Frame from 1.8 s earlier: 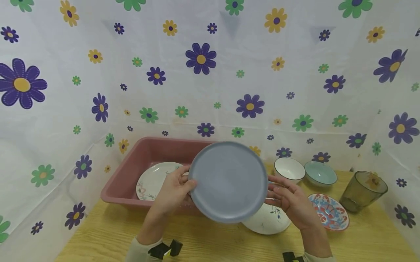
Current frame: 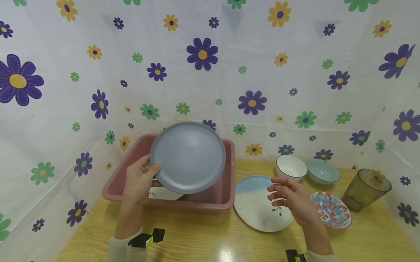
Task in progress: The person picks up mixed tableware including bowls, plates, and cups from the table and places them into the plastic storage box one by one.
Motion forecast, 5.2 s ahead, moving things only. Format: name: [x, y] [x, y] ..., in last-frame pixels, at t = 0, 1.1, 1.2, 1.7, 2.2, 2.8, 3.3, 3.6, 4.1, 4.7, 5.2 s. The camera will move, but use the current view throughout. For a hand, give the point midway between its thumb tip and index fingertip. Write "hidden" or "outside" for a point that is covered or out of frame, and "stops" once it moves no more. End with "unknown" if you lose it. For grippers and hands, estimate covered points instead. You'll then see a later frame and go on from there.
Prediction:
gray-blue plate: [188, 157] [174, 160] [173, 161] [171, 165] [172, 168] [171, 171] [172, 171] [171, 171] [166, 169] stops
left hand: [156, 157] [144, 157] [144, 158] [143, 161] [145, 164] [145, 166] [146, 167] [145, 166] [141, 166] stops

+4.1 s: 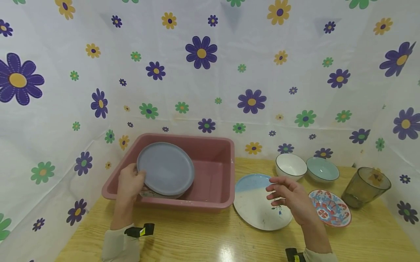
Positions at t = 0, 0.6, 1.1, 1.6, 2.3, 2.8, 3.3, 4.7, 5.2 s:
gray-blue plate: [165, 169] [163, 170] [163, 169] [160, 170] [159, 174] [162, 175] [162, 177] [167, 177] [169, 175]
left hand: [141, 165] [138, 165] [138, 164] [136, 167] [133, 172] [133, 174] [134, 177] [140, 186] [142, 182]

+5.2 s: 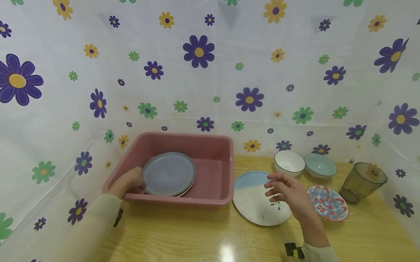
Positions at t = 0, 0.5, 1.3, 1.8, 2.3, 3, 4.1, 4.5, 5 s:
left hand: [142, 181] [142, 180] [142, 170] [150, 160] [166, 158] [174, 163] [176, 165] stops
right hand: [258, 176] [258, 176] [258, 176] [259, 176] [263, 177] [270, 185] [270, 192] [275, 192] [277, 194]

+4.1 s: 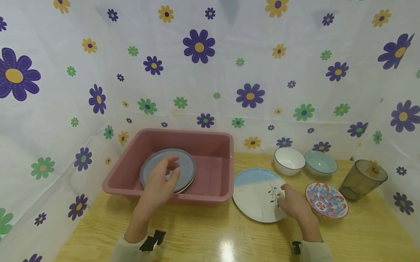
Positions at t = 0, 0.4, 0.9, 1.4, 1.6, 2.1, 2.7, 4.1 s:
right hand: [270, 189] [275, 189] [276, 191] [281, 193] [281, 195] [279, 199] [277, 199] [276, 185]

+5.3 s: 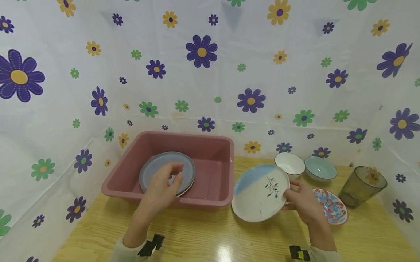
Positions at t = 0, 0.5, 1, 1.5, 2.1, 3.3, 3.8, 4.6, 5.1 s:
white and blue plate with leaf sprig: [261, 193] [263, 192] [267, 188] [271, 182] [270, 179] [260, 182] [254, 187] [248, 198] [248, 201]
left hand: [178, 168] [178, 168] [179, 169] [179, 169] [184, 171] [196, 171] [198, 170] [201, 173] [204, 176]
right hand: [273, 182] [275, 180] [280, 177] [289, 175] [289, 175] [282, 175] [278, 177] [272, 181] [272, 182]

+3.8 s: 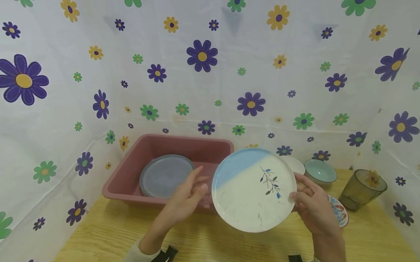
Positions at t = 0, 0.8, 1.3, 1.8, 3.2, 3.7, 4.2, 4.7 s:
white and blue plate with leaf sprig: [254, 190] [248, 200] [248, 203] [248, 204] [208, 161] [193, 151] [178, 148] [170, 153]
left hand: [199, 172] [201, 175] [205, 179] [206, 186] [174, 166] [162, 161] [151, 158] [144, 160]

